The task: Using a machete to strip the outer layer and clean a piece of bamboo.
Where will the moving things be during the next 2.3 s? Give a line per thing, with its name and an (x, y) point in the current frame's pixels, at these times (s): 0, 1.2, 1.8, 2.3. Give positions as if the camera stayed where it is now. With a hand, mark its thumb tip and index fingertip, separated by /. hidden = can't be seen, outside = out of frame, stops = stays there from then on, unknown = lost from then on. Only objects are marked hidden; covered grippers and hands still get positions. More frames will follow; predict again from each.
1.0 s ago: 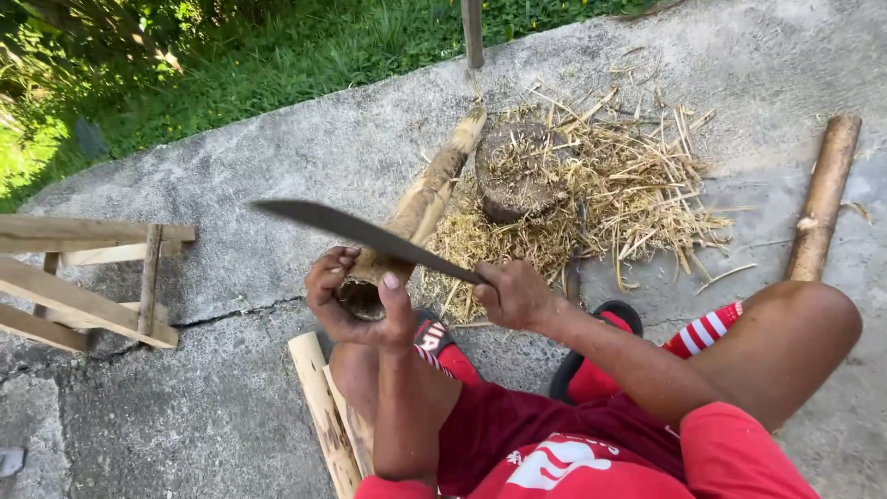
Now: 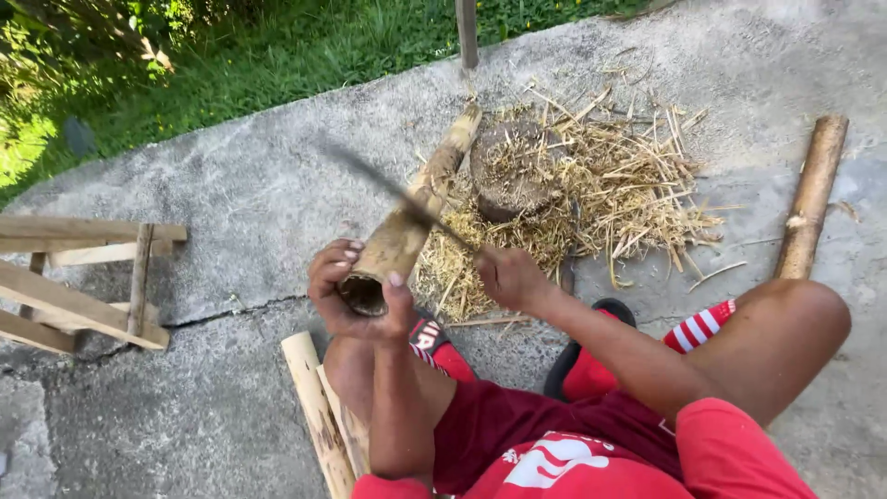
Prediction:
machete: (409, 204) (439, 157) (412, 172) (390, 179)
left hand: (387, 272)/(347, 266) (388, 263)/(325, 250) (375, 267)/(332, 262) (366, 263)/(324, 259)
right hand: (479, 264)/(490, 272) (490, 231)/(501, 256) (482, 252)/(490, 254) (468, 241)/(474, 250)

